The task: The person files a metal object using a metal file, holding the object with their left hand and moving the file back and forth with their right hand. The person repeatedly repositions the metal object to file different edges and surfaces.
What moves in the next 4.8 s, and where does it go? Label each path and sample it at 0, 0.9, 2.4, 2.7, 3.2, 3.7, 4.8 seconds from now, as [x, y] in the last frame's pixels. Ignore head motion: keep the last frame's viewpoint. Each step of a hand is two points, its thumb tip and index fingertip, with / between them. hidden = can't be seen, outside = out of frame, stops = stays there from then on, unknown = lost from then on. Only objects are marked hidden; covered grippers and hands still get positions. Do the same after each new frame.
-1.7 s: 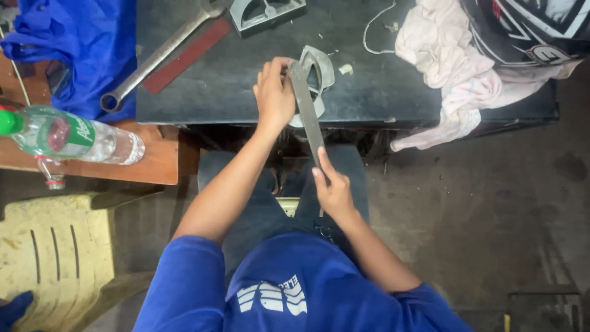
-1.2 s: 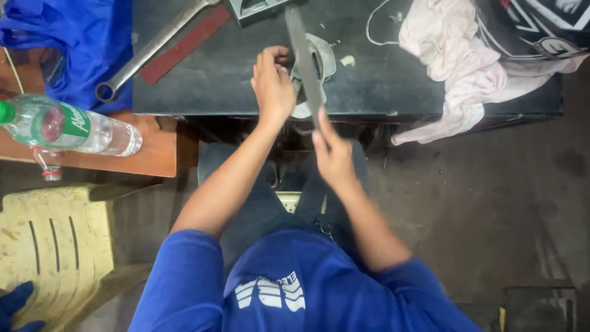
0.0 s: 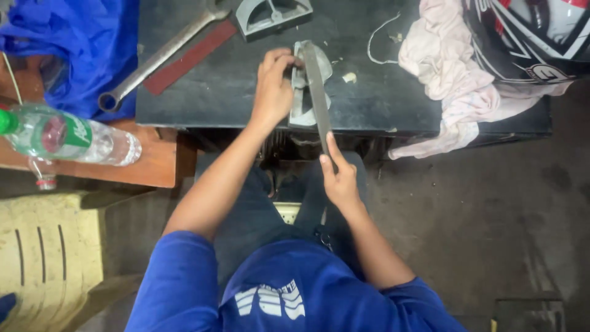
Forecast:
long flat metal file: [322, 115] [309, 104] [301, 106] [300, 87] [306, 112] [303, 86] [325, 112]
gray semicircular metal casting: [309, 83] [308, 80] [302, 67] [304, 70] [305, 69] [306, 70] [315, 74]
left hand: [278, 87]/[300, 67] [302, 62]/[303, 30] [291, 46]/[284, 24] [293, 45]/[282, 30] [296, 57]/[287, 27] [288, 49]/[286, 29] [302, 53]/[309, 23]
right hand: [324, 159]/[330, 137] [314, 157]/[319, 133] [309, 157]/[313, 134] [307, 144]/[313, 117] [315, 160]/[319, 139] [308, 141]/[313, 117] [325, 160]/[332, 137]

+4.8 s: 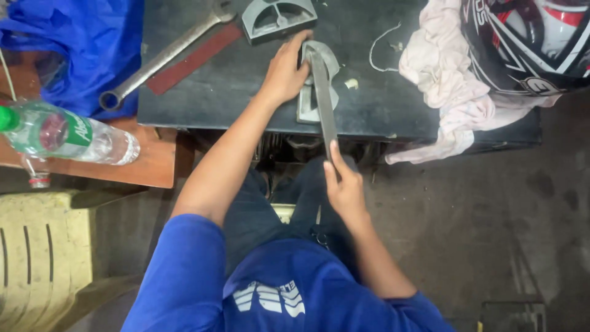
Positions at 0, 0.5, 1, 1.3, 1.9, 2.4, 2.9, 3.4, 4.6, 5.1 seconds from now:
long flat metal file: [327, 120] [336, 84] [330, 116] [332, 115] [333, 123] [353, 163] [373, 164] [367, 161] [358, 155] [332, 106]
gray semicircular metal casting: [316, 82] [321, 86] [319, 93] [320, 97] [318, 98] [321, 100] [323, 98] [303, 89] [305, 125] [306, 122]
left hand: [304, 61]/[312, 32] [317, 65]/[321, 36] [320, 72]/[331, 42] [327, 74]/[337, 49] [326, 74]/[336, 51] [325, 73]/[322, 58] [323, 130]/[304, 114] [288, 100]/[278, 73] [324, 117]/[309, 115] [314, 94]/[304, 101]
right hand: [327, 166]/[334, 144] [333, 135]/[341, 112] [330, 160]/[336, 138] [332, 162]/[339, 141] [335, 164]/[341, 143] [359, 204]/[363, 185] [372, 198]/[378, 179] [367, 195]/[372, 176] [362, 190]/[365, 169] [334, 155]/[340, 139]

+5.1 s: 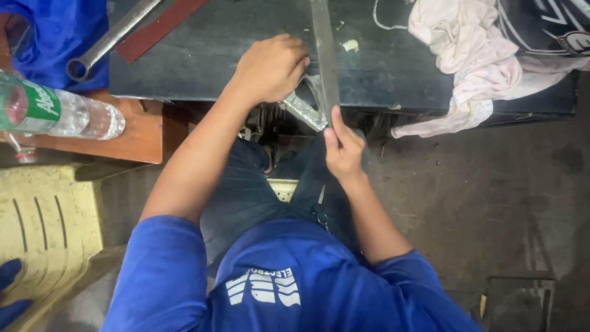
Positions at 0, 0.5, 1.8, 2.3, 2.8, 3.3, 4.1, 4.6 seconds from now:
long flat metal file: [328, 74] [334, 94] [340, 96] [342, 71] [336, 103] [334, 93] [339, 121] [323, 64]
gray semicircular metal casting: [297, 92] [299, 91] [301, 84] [304, 86] [302, 86] [301, 83] [279, 86] [275, 86]
left hand: [306, 59]/[295, 67] [306, 59]/[297, 67] [307, 56]/[297, 63] [307, 61]/[299, 65] [310, 57]/[297, 66] [308, 53]/[296, 60] [285, 98]/[270, 78] [306, 103]/[275, 81]
right hand: [330, 130]/[337, 112] [333, 149]/[340, 131] [337, 134]/[343, 124] [336, 130]/[345, 111] [335, 145]/[340, 119] [339, 141]/[343, 118] [345, 165]/[350, 140] [321, 127]/[329, 103]

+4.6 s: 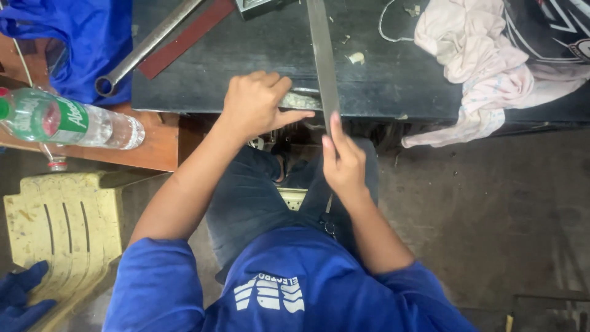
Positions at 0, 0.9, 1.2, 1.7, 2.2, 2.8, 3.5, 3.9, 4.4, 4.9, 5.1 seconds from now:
long flat metal file: [327, 78] [324, 65] [327, 85] [330, 67] [321, 77] [318, 47] [335, 63] [336, 91] [364, 141] [330, 123] [302, 78]
gray semicircular metal casting: [281, 100] [285, 89] [284, 89] [289, 95] [278, 85] [286, 96] [290, 91] [287, 86] [292, 92] stops
left hand: [311, 116]/[282, 95] [303, 107]/[284, 90] [310, 102]/[283, 91] [307, 108]/[286, 95] [307, 98]/[277, 87] [307, 111]/[291, 93] [312, 103]/[286, 92] [310, 102]/[284, 88] [306, 115]/[283, 89] [310, 117]/[277, 90] [309, 119]/[274, 92]
right hand: [327, 139]/[333, 115] [332, 121]/[336, 94] [334, 139]/[338, 112] [335, 110]/[338, 86] [325, 141]/[329, 113] [324, 109]/[327, 78] [338, 124]/[342, 100] [336, 134]/[338, 111] [371, 183]/[374, 155] [344, 165]/[347, 144] [330, 144]/[331, 118]

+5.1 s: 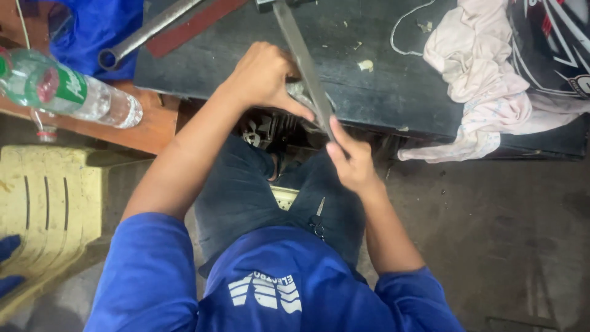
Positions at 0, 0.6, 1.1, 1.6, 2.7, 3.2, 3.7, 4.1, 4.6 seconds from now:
long flat metal file: [312, 78] [326, 132] [337, 125] [328, 129] [322, 101] [326, 114] [332, 127] [369, 131] [365, 144]
left hand: [314, 120]/[282, 88] [306, 108]/[293, 93] [315, 120]/[296, 86] [304, 104]/[286, 86] [314, 119]/[298, 86] [308, 109]/[292, 91] [306, 103]/[293, 87] [311, 117]/[303, 75] [316, 110]/[291, 73]
right hand: [331, 146]/[335, 121] [333, 161]/[334, 150] [346, 154]/[346, 143] [341, 157]/[340, 146] [344, 145]/[345, 125] [339, 145]/[339, 134] [341, 155]/[343, 141] [376, 165]/[388, 146] [380, 183]/[388, 182]

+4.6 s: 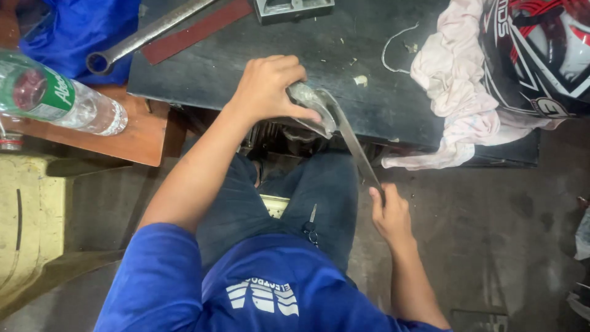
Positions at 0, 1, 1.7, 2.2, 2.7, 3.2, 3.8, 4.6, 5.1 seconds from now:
long flat metal file: [358, 155] [353, 159] [341, 174] [348, 148] [341, 109] [342, 127] [340, 119] [343, 167] [332, 135]
gray semicircular metal casting: [301, 97] [303, 100] [311, 85] [308, 88] [308, 87] [311, 92] [312, 99] [321, 102] [316, 101]
left hand: [320, 124]/[295, 87] [323, 128]/[292, 90] [326, 62]/[327, 60] [340, 74]/[340, 66] [347, 85]/[334, 82] [348, 93]/[338, 93] [350, 100]/[341, 91] [344, 102]/[335, 95] [330, 102]/[344, 78]
right hand: [373, 193]/[379, 191] [366, 194]/[366, 174] [343, 205]/[354, 184] [351, 180]/[356, 149] [338, 133]/[345, 106] [345, 157]/[349, 131] [339, 148]/[344, 120] [344, 180]/[356, 151] [331, 146]/[341, 118]

